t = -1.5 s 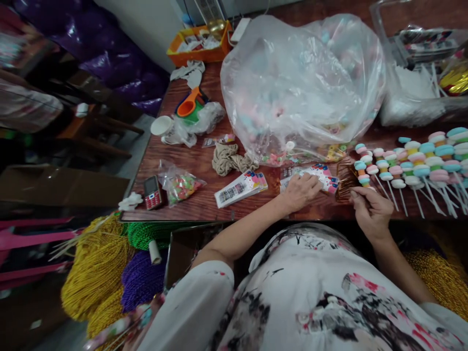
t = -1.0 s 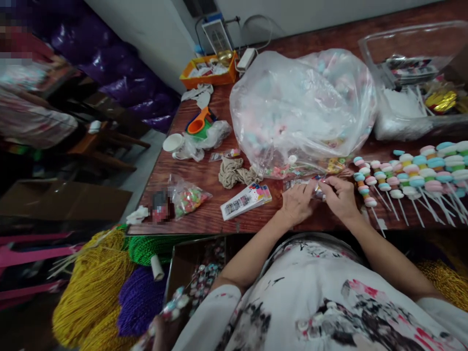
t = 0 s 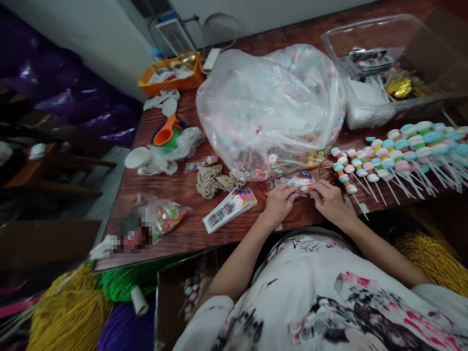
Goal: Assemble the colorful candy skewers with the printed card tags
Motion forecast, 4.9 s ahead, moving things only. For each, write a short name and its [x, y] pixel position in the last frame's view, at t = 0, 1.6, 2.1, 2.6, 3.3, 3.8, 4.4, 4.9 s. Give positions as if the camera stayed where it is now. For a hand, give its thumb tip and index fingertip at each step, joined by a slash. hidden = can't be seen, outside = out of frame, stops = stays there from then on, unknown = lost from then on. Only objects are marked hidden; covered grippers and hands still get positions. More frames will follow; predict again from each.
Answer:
pastel marshmallow skewer: [344, 177] [321, 193] [314, 188] [307, 194] [309, 198] [304, 198] [304, 201] [308, 202]
printed clear candy wrapper: [300, 183] [298, 192] [299, 189] [302, 191] [304, 196] [304, 197] [305, 199] [304, 204]
left hand: [298, 194]/[300, 191] [302, 193]/[303, 194] [297, 204]/[293, 184] [297, 199]/[300, 197] [321, 210]/[317, 196] [322, 214]/[313, 207] [318, 225]/[309, 213] [324, 224]/[315, 211]
right hand: [312, 191]/[304, 190] [352, 184]/[353, 181] [342, 183]/[343, 181] [330, 195]/[328, 194] [313, 193]/[316, 199] unknown

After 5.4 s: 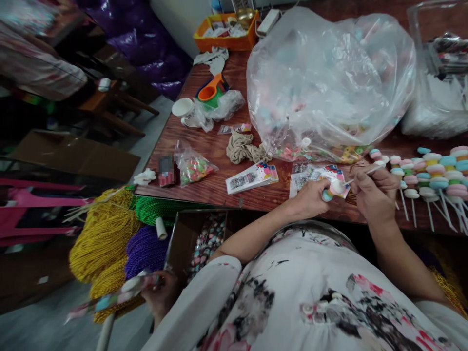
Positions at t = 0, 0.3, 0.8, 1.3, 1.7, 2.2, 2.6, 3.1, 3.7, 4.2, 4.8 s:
pastel marshmallow skewer: [330, 192] [333, 191] [334, 189] [334, 191] [329, 195] [335, 194] [327, 196] [328, 197] [334, 185] [307, 157] [300, 157]
printed clear candy wrapper: [325, 195] [318, 200] [320, 194] [322, 193] [322, 197] [322, 195] [321, 197] [321, 200] [328, 185] [303, 154] [292, 145]
left hand: [342, 214]/[339, 193] [313, 226]/[336, 202] [338, 213]/[331, 202] [342, 214]/[325, 203] [342, 218]/[333, 203] [337, 214]/[328, 204] [339, 213]/[331, 200] [337, 225]/[324, 210] [338, 213]/[329, 191] [279, 115]/[303, 115] [291, 120]/[296, 142]
right hand: [358, 173]/[357, 179] [380, 166]/[373, 173] [381, 177]/[373, 180] [376, 174]/[377, 180] [368, 181]/[363, 183] [386, 197]/[381, 196] [364, 192]/[357, 191] [370, 184]/[363, 182] [380, 180]/[375, 177] [343, 191]/[343, 184] [322, 187]/[321, 193]

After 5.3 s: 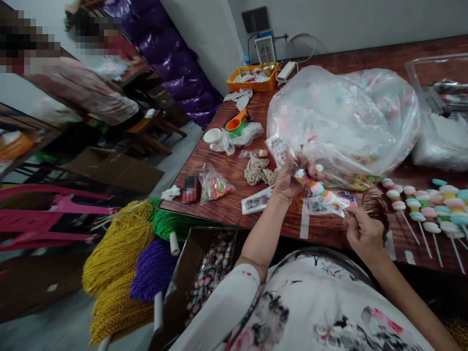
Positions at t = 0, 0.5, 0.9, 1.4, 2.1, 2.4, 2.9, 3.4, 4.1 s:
pastel marshmallow skewer: [316, 188] [309, 188] [309, 179] [308, 182] [307, 188] [308, 190] stops
left hand: [290, 149]/[304, 167] [291, 157]/[302, 174] [306, 162]/[313, 172] [285, 152]/[296, 163] [285, 157]/[297, 172] [286, 158]/[298, 172] [289, 161]/[302, 176] [297, 163]/[304, 178] [297, 164]/[306, 175]
right hand: [345, 216]/[342, 214] [332, 218]/[332, 226] [333, 212]/[329, 211] [336, 215]/[330, 211] [336, 218]/[331, 217] [336, 216]/[334, 222] [330, 226]/[325, 221] [327, 222]/[324, 224] [330, 213]/[326, 216]

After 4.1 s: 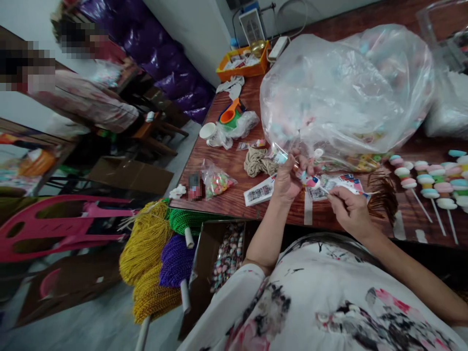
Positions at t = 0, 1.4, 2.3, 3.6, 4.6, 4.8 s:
pastel marshmallow skewer: [306, 178] [322, 194] [334, 213] [338, 228] [326, 203] [330, 205]
printed clear candy wrapper: [296, 170] [322, 194] [334, 210] [338, 228] [329, 200] [332, 201]
left hand: [292, 150]/[302, 161] [333, 191]/[332, 197] [341, 199]/[344, 200] [336, 229]/[331, 232] [339, 188]/[340, 192] [346, 188]/[347, 191]
right hand: [331, 198]/[328, 201] [346, 187]/[337, 187] [340, 193]/[340, 198] [343, 224]/[343, 231] [382, 174]/[380, 170] [374, 183]/[369, 179]

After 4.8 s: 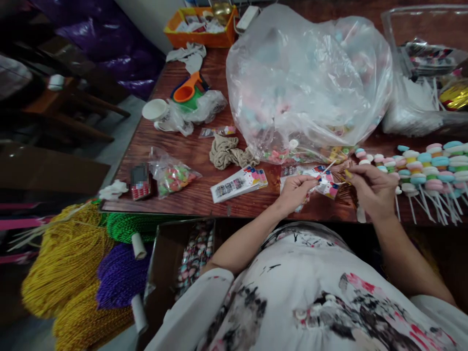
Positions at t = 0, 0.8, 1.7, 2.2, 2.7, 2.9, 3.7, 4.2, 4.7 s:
pastel marshmallow skewer: [304, 198] [313, 200] [303, 237] [325, 184] [303, 221] [296, 212] hidden hidden hidden
printed clear candy wrapper: [306, 194] [313, 200] [303, 237] [325, 185] [304, 217] [296, 212] hidden hidden hidden
gold twist tie: [344, 174] [330, 183] [323, 236] [328, 181] [313, 189] [296, 193] hidden hidden hidden
printed clear candy wrapper: [309, 176] [309, 176] [309, 176] [309, 176] [309, 176] [309, 176] [309, 176] [319, 169] [315, 173]
left hand: [319, 181]/[320, 184] [323, 189]/[322, 197] [327, 258]/[320, 249] [327, 202]/[326, 204] [317, 197]/[315, 180] [306, 218]/[301, 215] [287, 214]/[287, 211] [314, 182]/[317, 179] [312, 182]/[312, 182]
right hand: [343, 176]/[340, 172] [323, 192]/[326, 191] [333, 247]/[326, 245] [330, 183]/[333, 192] [316, 196]/[313, 198] [303, 198]/[303, 201] [311, 203]/[307, 201] [422, 199]/[416, 191] [374, 183]/[369, 184]

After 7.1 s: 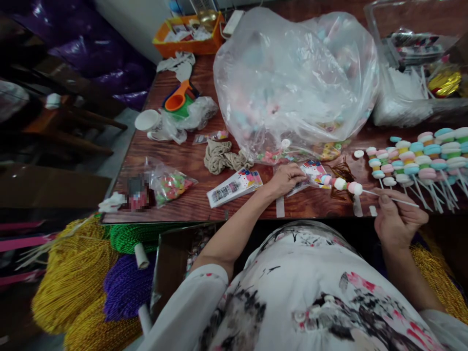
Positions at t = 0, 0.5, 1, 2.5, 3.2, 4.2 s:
pastel marshmallow skewer: hidden hidden [326, 186] [317, 190] [311, 193] [304, 201]
printed clear candy wrapper: [307, 176] [308, 175] [308, 177] hidden [307, 193] [307, 198]

